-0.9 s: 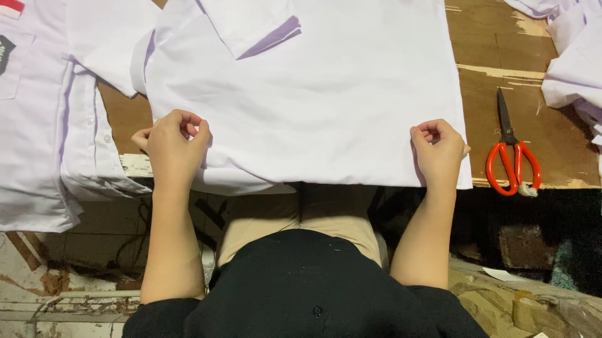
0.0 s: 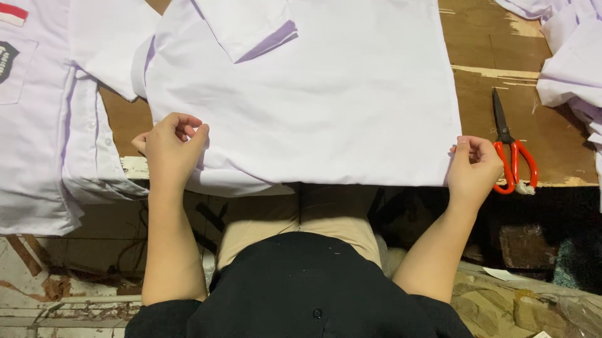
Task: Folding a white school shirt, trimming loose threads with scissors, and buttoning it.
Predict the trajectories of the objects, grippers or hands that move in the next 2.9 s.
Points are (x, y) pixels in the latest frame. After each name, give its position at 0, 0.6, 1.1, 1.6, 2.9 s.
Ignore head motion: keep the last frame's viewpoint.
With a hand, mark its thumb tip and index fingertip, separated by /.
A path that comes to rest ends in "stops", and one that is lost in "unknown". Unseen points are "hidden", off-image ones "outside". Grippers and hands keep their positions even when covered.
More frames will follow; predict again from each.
white short-sleeved school shirt: (303, 86) (304, 86) (304, 87) (302, 86) (312, 95)
left hand: (202, 128)/(202, 129) (204, 130)/(200, 128) (208, 132)/(206, 135) (180, 125)/(171, 118) (206, 52)/(196, 39)
right hand: (465, 139)/(459, 141) (417, 137)/(419, 135) (469, 115)/(456, 118) (402, 59)/(390, 55) (255, 0)/(251, 2)

